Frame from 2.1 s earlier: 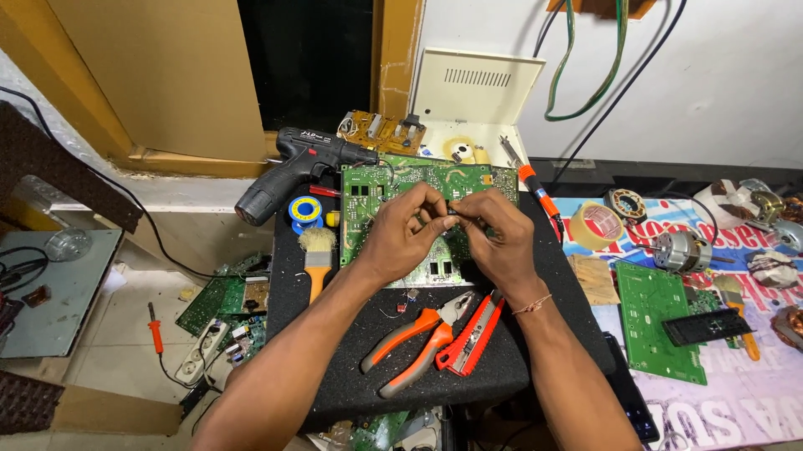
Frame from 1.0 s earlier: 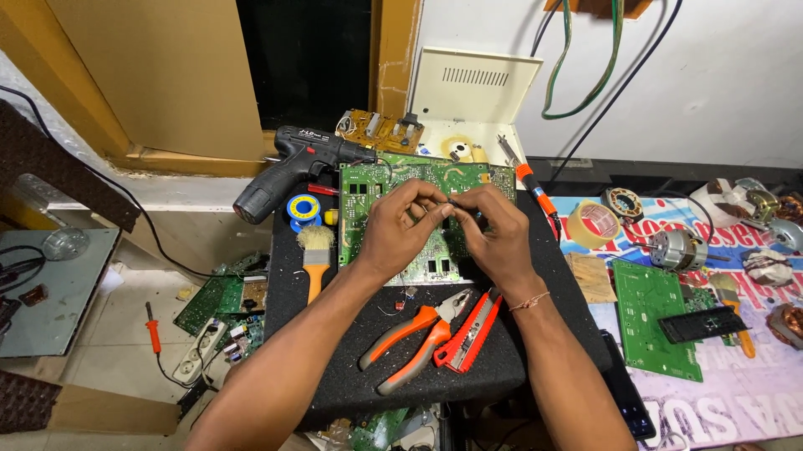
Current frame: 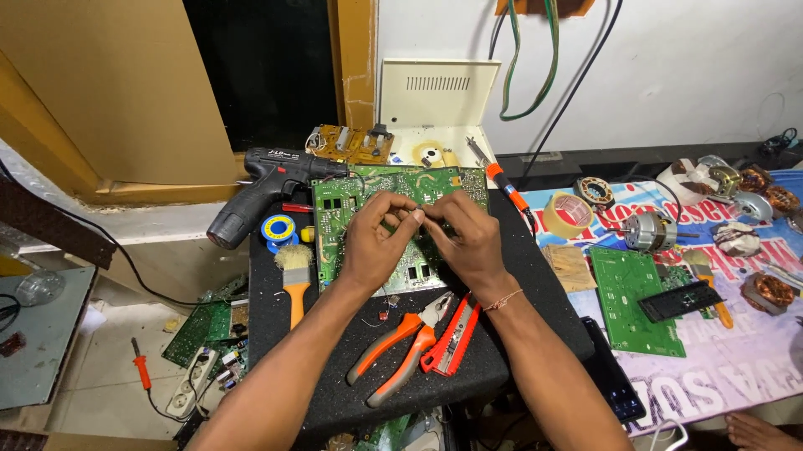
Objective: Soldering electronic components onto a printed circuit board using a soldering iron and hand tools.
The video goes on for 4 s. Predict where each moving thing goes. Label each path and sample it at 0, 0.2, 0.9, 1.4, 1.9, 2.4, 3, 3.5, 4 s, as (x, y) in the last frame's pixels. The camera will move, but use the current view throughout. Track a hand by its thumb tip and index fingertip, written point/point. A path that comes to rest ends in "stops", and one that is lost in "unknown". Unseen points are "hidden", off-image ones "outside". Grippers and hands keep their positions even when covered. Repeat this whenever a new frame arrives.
orange and black soldering iron: (499, 178) (499, 178) (503, 180) (518, 174) (515, 170) (516, 169) (522, 177) stops
left hand: (418, 213)/(414, 208) (404, 210)/(403, 208) (403, 214)/(400, 213) (408, 219)/(405, 216) (411, 221)/(407, 220) stops
right hand: (422, 213)/(425, 210) (427, 208)/(437, 206) (511, 204)/(525, 204) (531, 196)/(542, 190) (532, 192)/(532, 170) (534, 186)/(538, 166) (540, 201)/(552, 192) stops

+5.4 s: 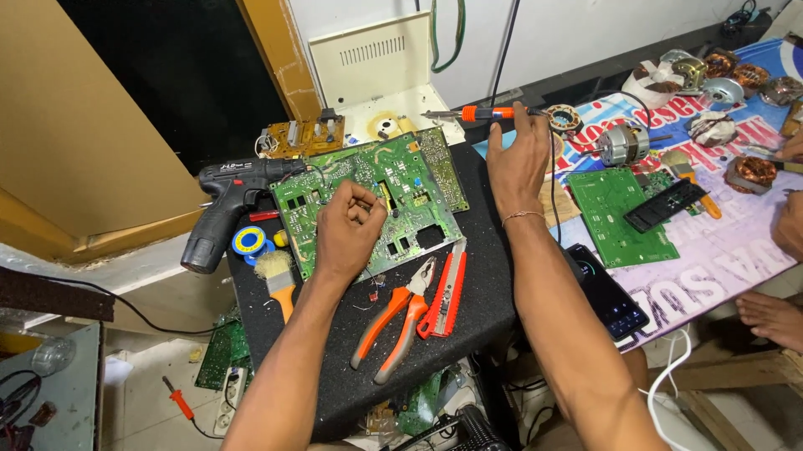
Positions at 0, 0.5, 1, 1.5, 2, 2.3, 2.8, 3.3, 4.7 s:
orange and black soldering iron: (477, 113) (472, 93) (472, 107) (478, 120) (486, 119) (489, 117) (474, 116) (471, 120) (499, 131)
left hand: (376, 203)/(374, 205) (377, 205)/(375, 204) (377, 205)/(374, 205) (375, 208)/(373, 206) (376, 207)/(370, 207) (375, 206)/(372, 207) (377, 207)/(373, 207) (378, 208)/(375, 207) (384, 204)/(390, 197)
right hand: (494, 129)/(515, 105) (469, 124)/(493, 93) (493, 112)/(518, 107) (514, 121)/(536, 135) (523, 122)/(541, 138) (524, 121)/(541, 127) (502, 122)/(520, 111) (492, 129)/(511, 123) (550, 102)/(535, 104)

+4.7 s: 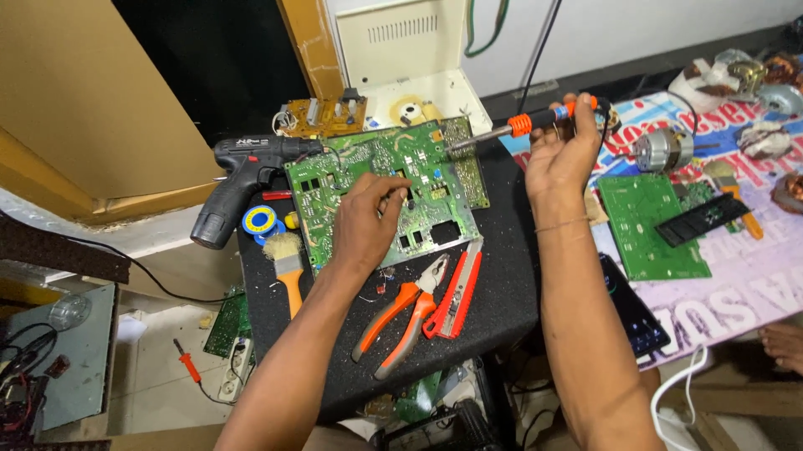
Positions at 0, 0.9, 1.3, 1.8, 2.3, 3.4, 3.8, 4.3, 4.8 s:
orange and black soldering iron: (529, 121) (525, 122) (525, 123) (524, 123) (520, 131) (507, 138) stops
tiny electronic component: hidden hidden hidden hidden (404, 199) (394, 194) stops
left hand: (400, 194)/(407, 187) (411, 195)/(410, 190) (412, 194)/(410, 191) (407, 193)/(411, 189) (396, 212)/(398, 199) (385, 202)/(390, 189) stops
right hand: (590, 93)/(572, 94) (583, 102)/(568, 99) (585, 101)/(569, 99) (583, 100)/(567, 97) (567, 93)/(566, 100) (561, 93)/(546, 101) (557, 93)/(542, 102) stops

